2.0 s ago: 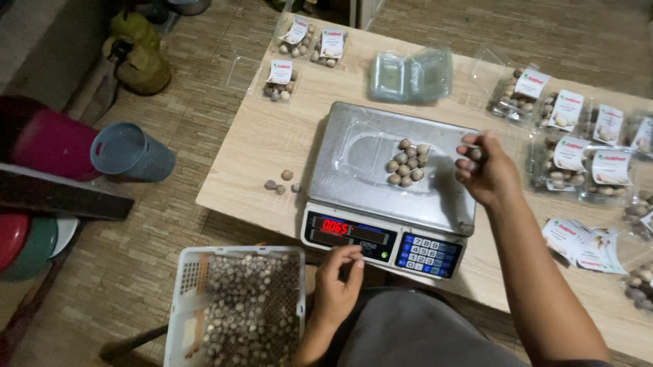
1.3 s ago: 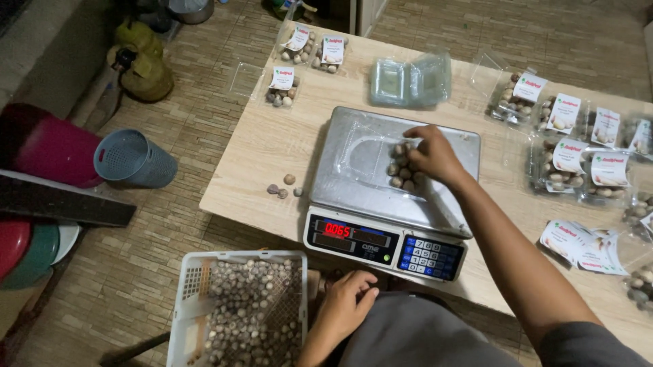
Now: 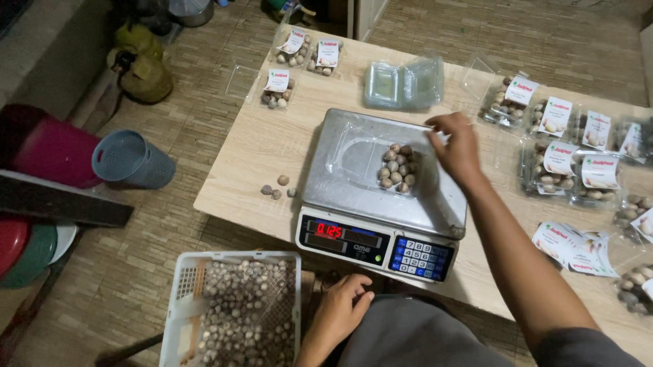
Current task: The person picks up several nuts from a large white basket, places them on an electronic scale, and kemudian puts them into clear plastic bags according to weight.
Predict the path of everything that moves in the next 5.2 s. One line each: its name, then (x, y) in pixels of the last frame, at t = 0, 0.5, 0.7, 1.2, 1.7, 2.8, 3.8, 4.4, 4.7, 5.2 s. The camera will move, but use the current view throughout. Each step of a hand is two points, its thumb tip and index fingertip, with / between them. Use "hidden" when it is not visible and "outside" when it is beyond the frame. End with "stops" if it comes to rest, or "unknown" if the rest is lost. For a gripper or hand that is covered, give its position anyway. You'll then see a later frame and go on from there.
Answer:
handful of round nuts: hidden hidden hidden hidden hidden (249, 363) (369, 255) (419, 186) (414, 166) (348, 177)
handful of round nuts: hidden hidden hidden hidden hidden (266, 340) (390, 238) (457, 173) (453, 177) (426, 166)
left hand: (372, 295)/(370, 283) (398, 307)/(397, 296) (407, 320)/(403, 309) (279, 343)/(275, 340) (260, 354)/(229, 357) (248, 354)/(245, 349) (363, 242)/(367, 234) (423, 177)/(414, 175) (418, 158)/(408, 154) (365, 170)/(358, 167)
right hand: (429, 133)/(427, 127) (507, 141)/(501, 136) (475, 160)/(470, 155) (301, 300)/(291, 293) (253, 315)/(249, 286) (257, 336)/(256, 330) (395, 218)/(387, 217) (473, 150)/(464, 151) (461, 157)/(460, 155) (419, 172)/(416, 169)

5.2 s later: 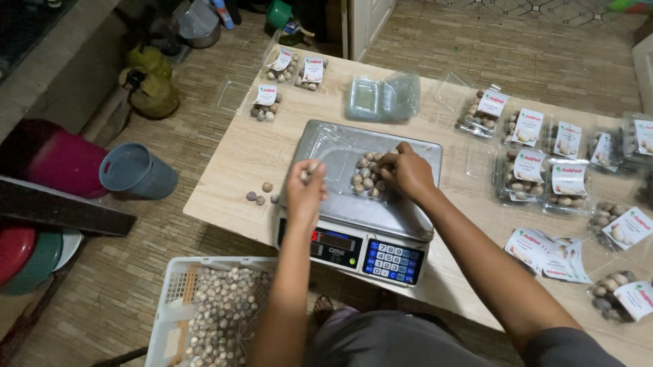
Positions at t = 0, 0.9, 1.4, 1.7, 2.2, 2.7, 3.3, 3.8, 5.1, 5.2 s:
handful of round nuts: (308, 173) (217, 244) (311, 191) (367, 182) (220, 198) (167, 242) (166, 259) (161, 323) (263, 358) hidden
handful of round nuts: (389, 166) (429, 166) (439, 173) (445, 180) (448, 165) (394, 163) (352, 180) (264, 231) (262, 334) hidden
left hand: (323, 166)/(319, 164) (206, 234)/(211, 221) (329, 190)/(322, 182) (376, 190)/(376, 178) (204, 180)/(207, 162) (143, 220)/(158, 219) (141, 240)/(150, 232) (134, 309)/(149, 303) (246, 354)/(250, 350) (240, 355)/(248, 353)
right hand: (382, 171)/(380, 169) (412, 158)/(411, 150) (425, 163)/(425, 156) (431, 169)/(431, 161) (433, 155)/(433, 149) (379, 154)/(378, 151) (339, 175)/(337, 168) (259, 236)/(250, 231) (253, 324)/(252, 319) (255, 323)/(255, 319)

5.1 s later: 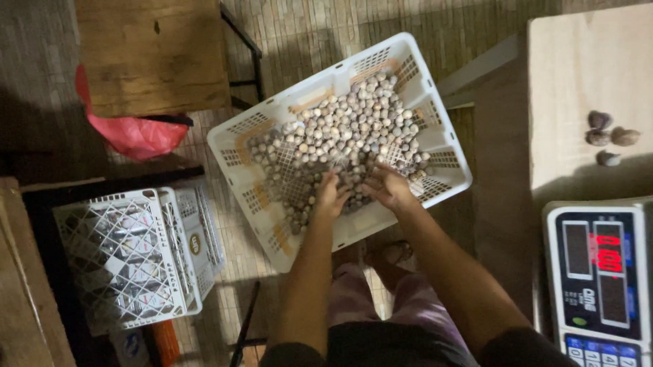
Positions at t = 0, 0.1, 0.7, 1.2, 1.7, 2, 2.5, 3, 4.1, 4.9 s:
left hand: (337, 173)/(336, 169) (337, 172)/(334, 171) (502, 236)/(506, 232) outside outside outside outside outside outside outside
right hand: (376, 171)/(373, 161) (380, 174)/(377, 166) (509, 254)/(505, 247) outside outside outside outside outside outside outside

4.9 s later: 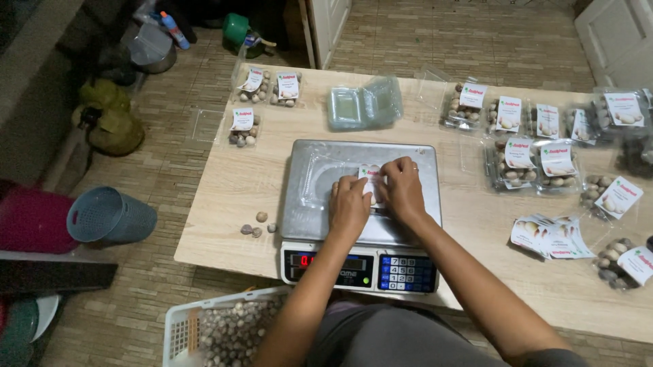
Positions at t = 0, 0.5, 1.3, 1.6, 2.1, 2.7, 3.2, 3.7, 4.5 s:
clear plastic clamshell box: (359, 183) (357, 186) (380, 187) (372, 186) (250, 168) (235, 165) (223, 168) stops
white printed paper label: (371, 183) (371, 185) (379, 183) (374, 184) (245, 165) (230, 162) (224, 173) stops
left hand: (369, 195)/(366, 180) (306, 173)/(292, 169) (381, 193)/(354, 166) (373, 185)/(352, 180) (256, 169)/(241, 158) (242, 164)/(230, 155) (183, 159)/(206, 160) (142, 166)/(136, 165) (391, 121)/(391, 116)
right hand: (381, 184)/(385, 172) (370, 190)/(373, 175) (401, 180)/(399, 183) (387, 190)/(393, 195) (360, 184)/(360, 182) (394, 192)/(390, 193) (391, 192)/(386, 193) (399, 171)/(397, 176) (405, 126)/(399, 111)

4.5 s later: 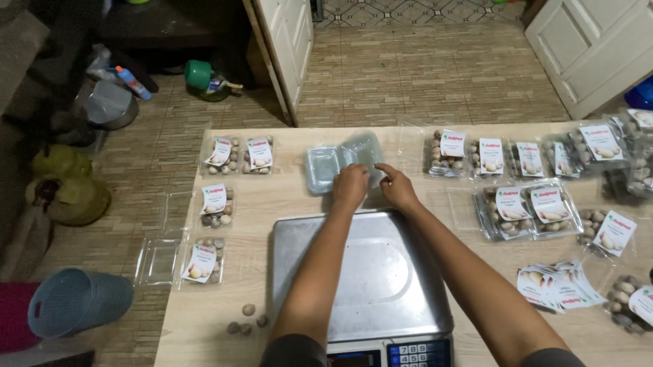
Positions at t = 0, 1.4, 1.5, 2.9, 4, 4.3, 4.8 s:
clear plastic clamshell box: (349, 163) (345, 271) (338, 281) hidden hidden hidden hidden
left hand: (367, 176)/(366, 170) (362, 310)/(369, 299) (353, 324)/(356, 309) outside outside outside outside
right hand: (383, 180)/(374, 164) (369, 267)/(370, 262) (364, 278)/(366, 274) outside outside outside outside

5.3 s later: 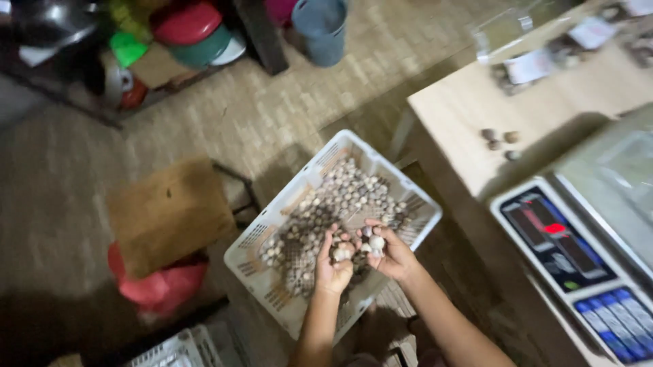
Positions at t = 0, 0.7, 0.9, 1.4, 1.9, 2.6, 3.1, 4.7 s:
handful of round nuts: (342, 248) (534, 259) (570, 256) (616, 224) (624, 199) (617, 206) (614, 209) (616, 214)
handful of round nuts: (372, 242) outside outside outside outside stops
left hand: (329, 231)/(337, 224) (522, 231)/(543, 226) (555, 228)/(579, 222) (614, 194)/(636, 187) (628, 172)/(647, 168) (623, 179)/(639, 176) (620, 182)/(637, 179) (623, 187)/(636, 184)
right hand: (375, 227)/(367, 219) outside outside outside outside outside outside unknown

